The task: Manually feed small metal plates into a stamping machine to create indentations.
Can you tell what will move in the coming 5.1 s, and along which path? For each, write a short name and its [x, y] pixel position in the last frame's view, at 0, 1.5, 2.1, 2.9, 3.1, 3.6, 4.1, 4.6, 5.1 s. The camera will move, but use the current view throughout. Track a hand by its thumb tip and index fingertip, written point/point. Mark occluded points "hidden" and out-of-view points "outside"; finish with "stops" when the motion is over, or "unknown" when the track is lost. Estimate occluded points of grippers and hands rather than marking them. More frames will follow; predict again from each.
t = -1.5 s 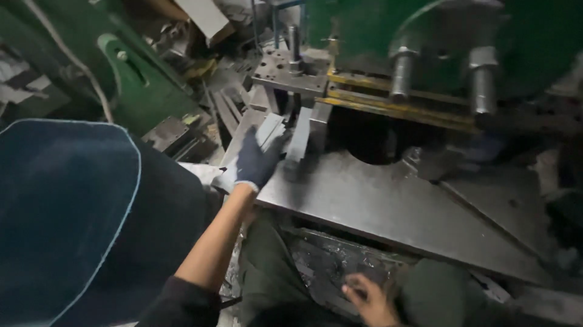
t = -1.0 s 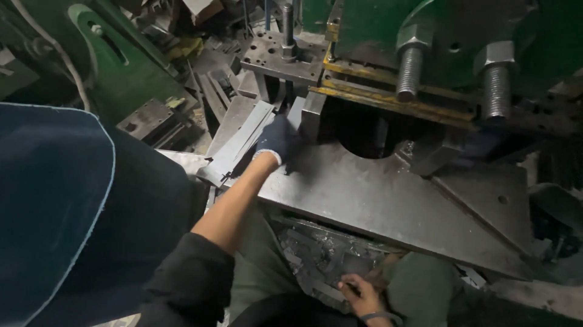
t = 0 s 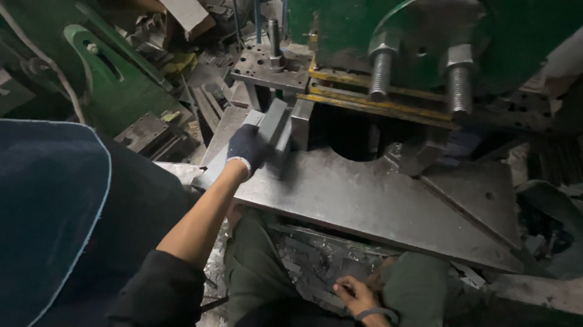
stack of metal plates: [271, 129] [301, 212] [308, 179] [311, 179] [310, 179] [311, 179] [310, 180] [314, 182] [308, 179]
small metal plate: hidden [336, 205] [374, 92] [392, 91] [392, 89] [392, 137] [392, 184] [376, 195] [376, 195]
left hand: [270, 146]/[265, 136] [308, 221]/[311, 227] [317, 187]/[320, 192] [312, 185]/[319, 189] [314, 187]/[317, 189] [316, 187]/[314, 188] [316, 187]/[314, 188] [319, 190]/[317, 193] [317, 184]/[319, 189]
right hand: [336, 285]/[339, 283] [336, 209]/[339, 210] [384, 108]/[376, 107] [390, 101]/[390, 104] [389, 101]/[389, 104] [386, 106]/[390, 106] [386, 194]/[384, 196] [331, 189]/[333, 188] [379, 117]/[384, 119]

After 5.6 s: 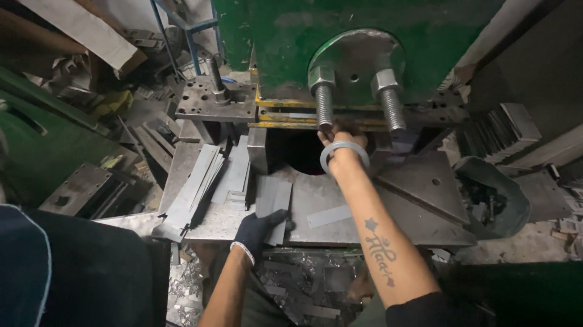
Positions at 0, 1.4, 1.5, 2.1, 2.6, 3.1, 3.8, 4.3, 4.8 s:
small metal plate: [328, 116] [342, 207] [338, 215] [336, 216] [336, 216] [336, 216] [336, 216] [336, 216] hidden
small metal plate: hidden hidden hidden [285, 215] [324, 119] [328, 116] [336, 169] [343, 208] [340, 215]
right hand: [334, 126]/[348, 123] [346, 208]/[345, 207] [346, 218]/[344, 219] [289, 208]/[291, 207] [328, 129]/[335, 128] [334, 124]/[343, 120] [334, 121]/[334, 117] [347, 208]/[344, 209] [294, 206]/[295, 204]

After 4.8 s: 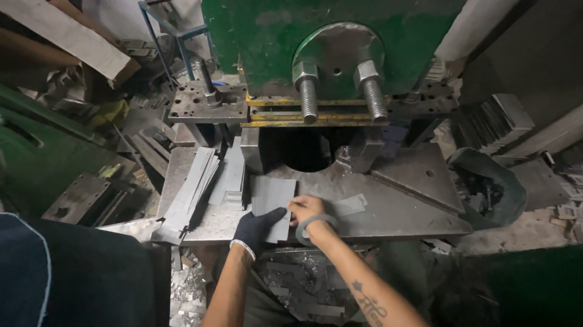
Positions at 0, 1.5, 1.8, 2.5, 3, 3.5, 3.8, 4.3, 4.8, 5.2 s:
small metal plate: [286, 210] hidden hidden [328, 210] stops
small metal plate: hidden hidden hidden hidden [300, 190] [311, 113] [317, 111] [317, 113] [317, 116] [332, 207]
left hand: [281, 210]/[280, 212] [279, 205]/[282, 211] [279, 205]/[282, 212] [277, 208]/[278, 212] [276, 205]/[280, 212] [276, 201]/[280, 209] [276, 202]/[280, 209] [277, 201]/[281, 209] [274, 200]/[281, 208] [277, 206]/[279, 209]
right hand: [289, 204]/[291, 202] [326, 121]/[334, 115] [330, 119]/[341, 115] [335, 215]/[334, 218] [304, 191]/[307, 190] [317, 121]/[317, 118] [325, 120]/[330, 118] [325, 119]/[331, 115] [324, 121]/[323, 123] [341, 211]/[340, 213]

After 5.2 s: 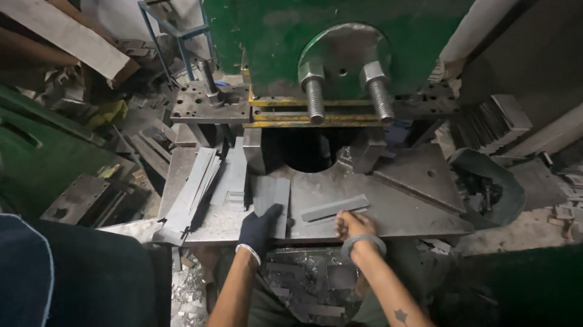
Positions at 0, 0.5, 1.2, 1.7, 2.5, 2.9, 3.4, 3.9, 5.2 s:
small metal plate: hidden [287, 205] [318, 111] [320, 111] [325, 131] [336, 208] stops
small metal plate: hidden hidden hidden hidden hidden hidden [288, 204] [317, 113] hidden
right hand: [341, 212]/[341, 214] [290, 204]/[292, 203] [327, 120]/[319, 118] [324, 117]/[324, 118] [330, 138]/[328, 141] [334, 215]/[333, 216] [293, 202]/[295, 201] [320, 120]/[321, 119] [333, 117]/[327, 114]

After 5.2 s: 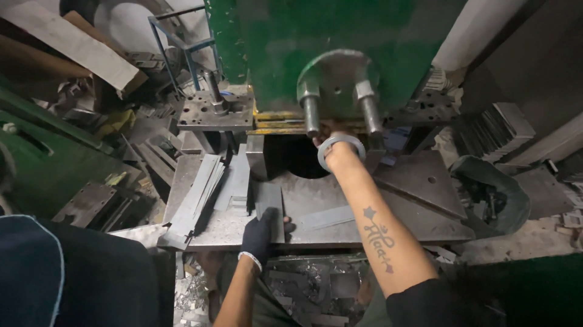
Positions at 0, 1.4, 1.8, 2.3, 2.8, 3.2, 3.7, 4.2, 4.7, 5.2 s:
small metal plate: hidden [323, 152] [317, 123] [320, 125] [321, 123] [320, 123] [330, 168] [340, 212] [335, 214] [335, 214]
small metal plate: hidden hidden hidden hidden hidden hidden hidden hidden [291, 220] [323, 129]
left hand: [271, 209]/[282, 217] [275, 211]/[281, 217] [277, 212]/[283, 217] [277, 213]/[282, 218] [277, 212]/[282, 216] [275, 211]/[281, 216] [270, 211]/[279, 216] [282, 217]/[281, 219] [288, 219]/[285, 221] [279, 213]/[285, 219]
right hand: [335, 126]/[329, 124] [324, 160]/[327, 160] [321, 131]/[329, 129] [326, 127]/[330, 130] [326, 127]/[328, 128] [325, 126]/[326, 129] [329, 127]/[330, 124] [342, 212]/[341, 213] [297, 217]/[297, 216] [323, 136]/[329, 137]

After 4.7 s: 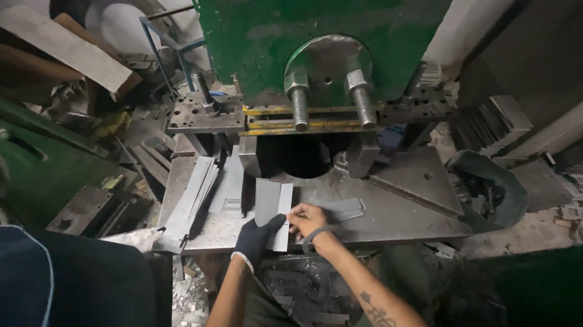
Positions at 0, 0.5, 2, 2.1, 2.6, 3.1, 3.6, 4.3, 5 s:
small metal plate: [283, 217] [313, 125] [317, 128] [318, 152] [325, 200] stops
left hand: [280, 217]/[278, 219] [271, 210]/[278, 217] [267, 209]/[278, 217] [269, 210]/[277, 215] [277, 213]/[279, 216] [284, 216]/[279, 219] [280, 215]/[275, 216] [279, 212]/[276, 212] [279, 221]/[275, 218]
right hand: [291, 214]/[291, 214] [315, 133]/[320, 133] [325, 133]/[324, 135] [325, 156]/[325, 158] [316, 207]/[317, 210] [308, 204]/[308, 202] [373, 209]/[374, 207] [374, 205]/[375, 203] [390, 179]/[395, 179]

